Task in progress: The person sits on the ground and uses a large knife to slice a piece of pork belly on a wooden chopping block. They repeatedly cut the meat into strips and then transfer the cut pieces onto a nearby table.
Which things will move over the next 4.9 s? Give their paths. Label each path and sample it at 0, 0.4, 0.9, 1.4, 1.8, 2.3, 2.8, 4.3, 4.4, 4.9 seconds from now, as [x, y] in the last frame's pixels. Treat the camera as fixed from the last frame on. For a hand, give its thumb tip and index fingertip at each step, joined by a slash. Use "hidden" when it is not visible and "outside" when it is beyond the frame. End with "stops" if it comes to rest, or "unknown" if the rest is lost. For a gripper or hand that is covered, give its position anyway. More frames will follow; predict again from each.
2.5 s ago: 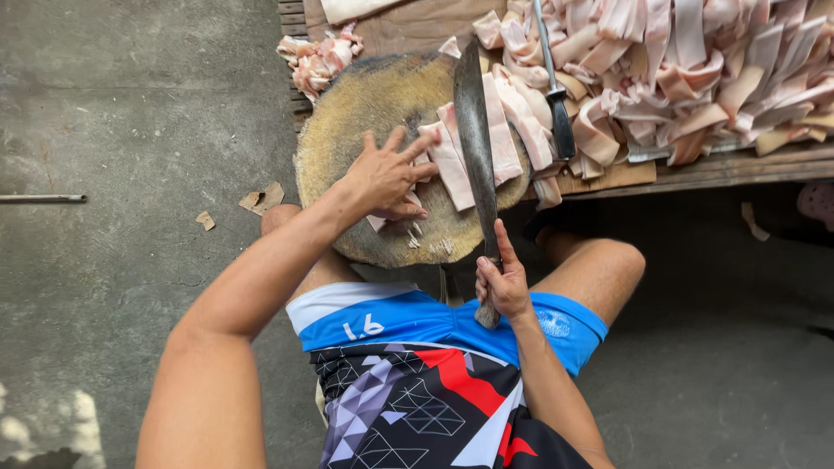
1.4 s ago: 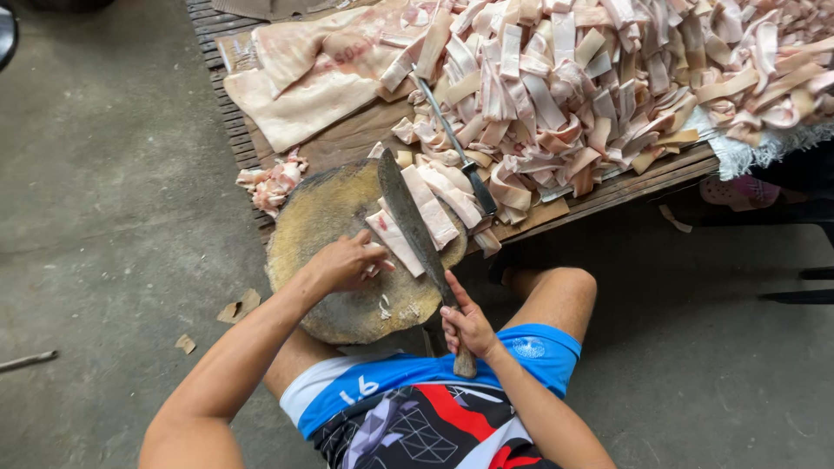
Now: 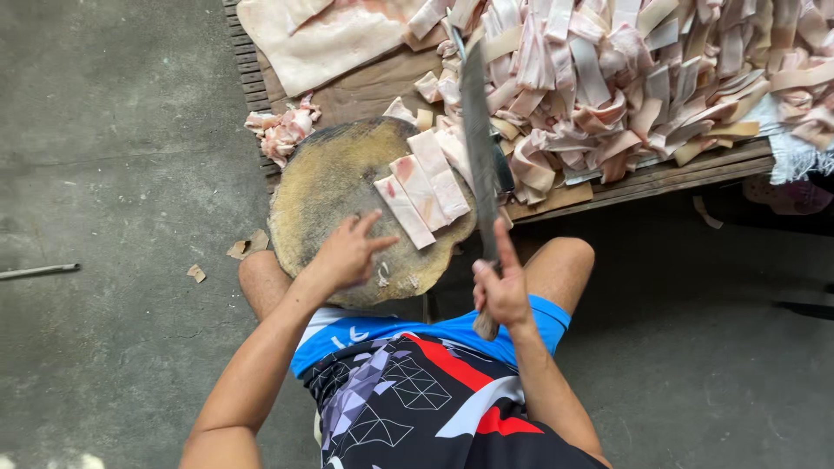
large machete-like knife: [482, 182] [474, 226] [553, 207] [547, 214] [560, 222] [584, 177] [444, 230] [503, 200] [493, 208] [497, 230]
small bunch of wide pork strips: [421, 190] [421, 190] [437, 211] [463, 189] [473, 171] [571, 18] [524, 53] hidden hidden hidden
long pork skin slab with red stamp: [339, 10] [339, 10] [339, 10] [339, 10] [339, 10] [339, 10] [356, 34] outside [398, 6] [372, 34]
left hand: [372, 253]/[402, 230] [349, 258]/[352, 241] [405, 234]/[473, 179] [435, 211]/[473, 180] [462, 169]/[480, 149] [558, 41]/[566, 11] [303, 60]/[283, 70] outside outside [417, 81]/[422, 43]
right hand: [478, 264]/[501, 218] [473, 307]/[493, 263] [528, 296]/[561, 258] [521, 300]/[553, 264] [528, 297]/[561, 263] [540, 260]/[581, 226] [443, 298]/[461, 258] [485, 275]/[515, 234] [480, 285]/[507, 242] [481, 299]/[509, 262]

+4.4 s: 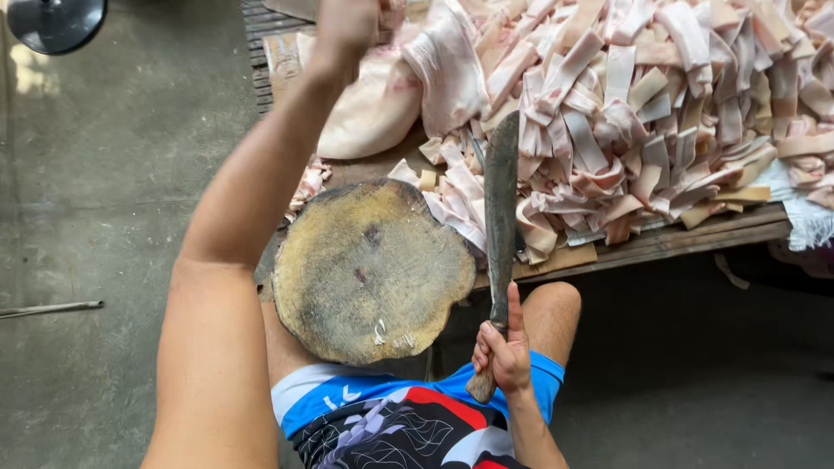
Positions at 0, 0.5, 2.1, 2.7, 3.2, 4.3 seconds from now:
large machete-like knife: [500, 254] [504, 274] [520, 255] [495, 266] [519, 250] [516, 250]
long pork skin slab with red stamp: [410, 65] [386, 85] [443, 99] [400, 110] [430, 165] [350, 264]
left hand: [381, 24]/[378, 26] [429, 121]/[435, 87] [461, 61]/[442, 22] [392, 111]/[387, 84] [415, 86]/[418, 79] [455, 194]/[468, 173]
right hand: [486, 331]/[514, 288] [487, 344]/[517, 307] [502, 333]/[532, 295] [476, 330]/[504, 297] [495, 318]/[525, 285] [492, 319]/[525, 283]

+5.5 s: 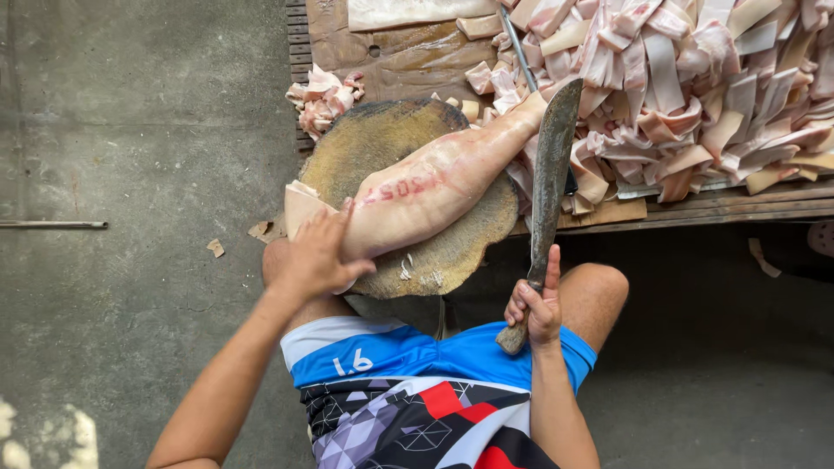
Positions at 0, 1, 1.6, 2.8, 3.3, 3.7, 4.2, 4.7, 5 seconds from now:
large machete-like knife: [545, 215] [617, 229] [495, 205] [468, 220] [458, 201] [472, 217] [441, 195] [446, 215] [477, 246]
long pork skin slab with red stamp: [410, 193] [509, 132] [443, 178] [435, 191] [440, 184] [450, 176] [443, 176] [449, 183] [431, 190]
left hand: [369, 268]/[347, 199] [493, 8]/outside [349, 237]/[343, 201] [325, 225]/[328, 217] [322, 232]/[325, 214] [337, 222]/[343, 209] [336, 223]/[337, 209] [336, 226]/[336, 206] [318, 216]/[321, 197]
right hand: [523, 285]/[557, 245] [568, 296]/[611, 267] [504, 293]/[518, 255] [494, 292]/[494, 257] [477, 265]/[478, 230] [488, 298]/[494, 261] [468, 278]/[465, 240] [468, 279]/[463, 250] [501, 309]/[497, 275]

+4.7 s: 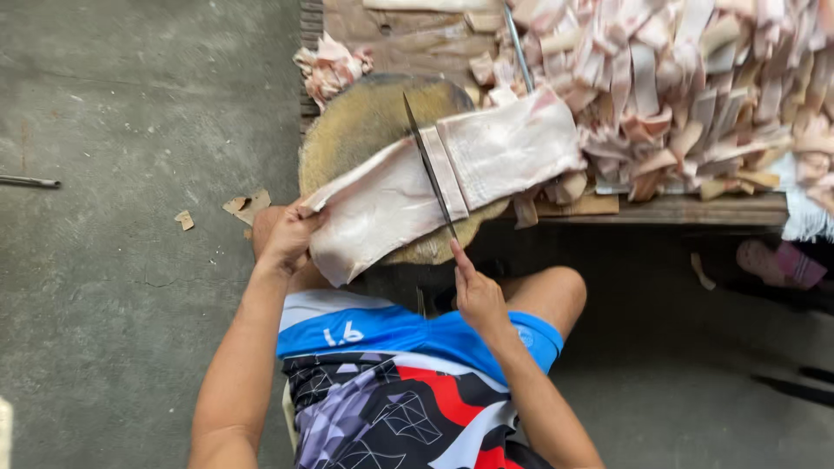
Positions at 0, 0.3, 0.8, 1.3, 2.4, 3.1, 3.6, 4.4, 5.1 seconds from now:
large machete-like knife: [440, 202] [467, 234] [439, 213] [416, 197] [479, 164] [705, 317] [453, 230] [447, 189] [463, 208]
long pork skin slab with red stamp: [440, 176] [424, 181] [436, 181] [431, 174] [392, 199] [396, 199] [390, 201] [398, 201] [398, 203]
bunch of narrow pork strips: [444, 173] [444, 173] [444, 173] [444, 173] [483, 138] [461, 157] stops
left hand: [327, 212]/[329, 192] [311, 199]/[315, 181] [320, 213]/[321, 193] [334, 197]/[333, 184] [358, 188]/[357, 175] [360, 181]/[361, 170] [354, 172]/[356, 166] [362, 193]/[355, 178] [341, 194]/[345, 187]
right hand: [458, 265]/[455, 236] [489, 293]/[485, 262] [459, 271]/[461, 241] [440, 258]/[437, 226] [481, 242]/[486, 209] [541, 305]/[516, 282] [474, 291]/[473, 258] [466, 272]/[469, 240] [468, 284]/[465, 259]

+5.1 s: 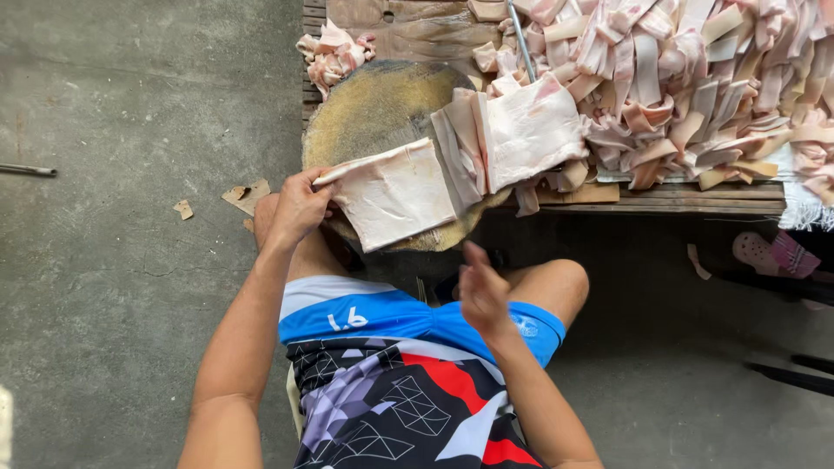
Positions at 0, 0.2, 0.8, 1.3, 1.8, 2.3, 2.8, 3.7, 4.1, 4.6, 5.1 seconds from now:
large machete-like knife: [459, 202] [435, 204] [438, 204] [445, 208] [452, 195] [416, 198] [703, 235] [410, 190] [424, 207] [413, 226] [397, 185]
long pork skin slab with red stamp: [395, 195] [387, 191] [381, 189] [385, 192] [375, 189] [396, 191] [401, 193] [387, 179] [391, 185] [388, 186] [384, 188]
bunch of narrow pork strips: [463, 150] [463, 150] [463, 150] [463, 150] [461, 157] [442, 160] stops
left hand: [338, 185]/[342, 178] [336, 176]/[337, 170] [333, 161]/[334, 154] [342, 171]/[343, 165] [348, 164]/[345, 155] [359, 168]/[359, 166] [358, 169]/[358, 171] [353, 166]/[355, 165] [348, 167]/[351, 168] [362, 160]/[356, 138] [375, 171]/[368, 156]
right hand: [461, 277]/[459, 252] [452, 263]/[452, 233] [454, 263]/[455, 229] [448, 267]/[445, 246] [465, 254]/[474, 224] [429, 261]/[433, 228] [517, 312]/[505, 290] [429, 259]/[430, 221] [433, 270]/[434, 245] [440, 297]/[438, 259] [419, 248]/[418, 210]

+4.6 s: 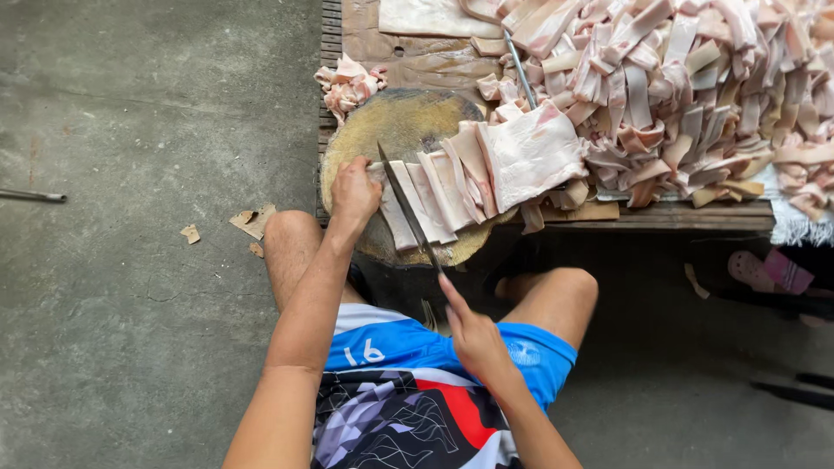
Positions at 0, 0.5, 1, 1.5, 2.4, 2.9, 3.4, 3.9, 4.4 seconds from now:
large machete-like knife: [425, 245] [409, 206] [507, 230] [505, 230] [496, 239] [544, 242] [594, 247] [537, 221] [589, 227]
bunch of narrow pork strips: [443, 186] [443, 186] [449, 195] [455, 191] [434, 179] [468, 116] hidden hidden hidden
single pork skin strip: hidden hidden hidden hidden [387, 164] [387, 164] [387, 164] [391, 205] [598, 76]
left hand: [373, 182]/[367, 160] [386, 192]/[379, 178] [421, 199]/[448, 171] [397, 224]/[475, 203] [432, 185]/[443, 168] [470, 154]/[450, 114] unknown
right hand: [452, 314]/[449, 277] [430, 266]/[430, 229] [508, 285]/[489, 259] [508, 274]/[488, 253] [497, 283]/[466, 290] [506, 314]/[497, 320] [530, 306]/[520, 313] [495, 308]/[489, 316] [515, 295]/[507, 305]

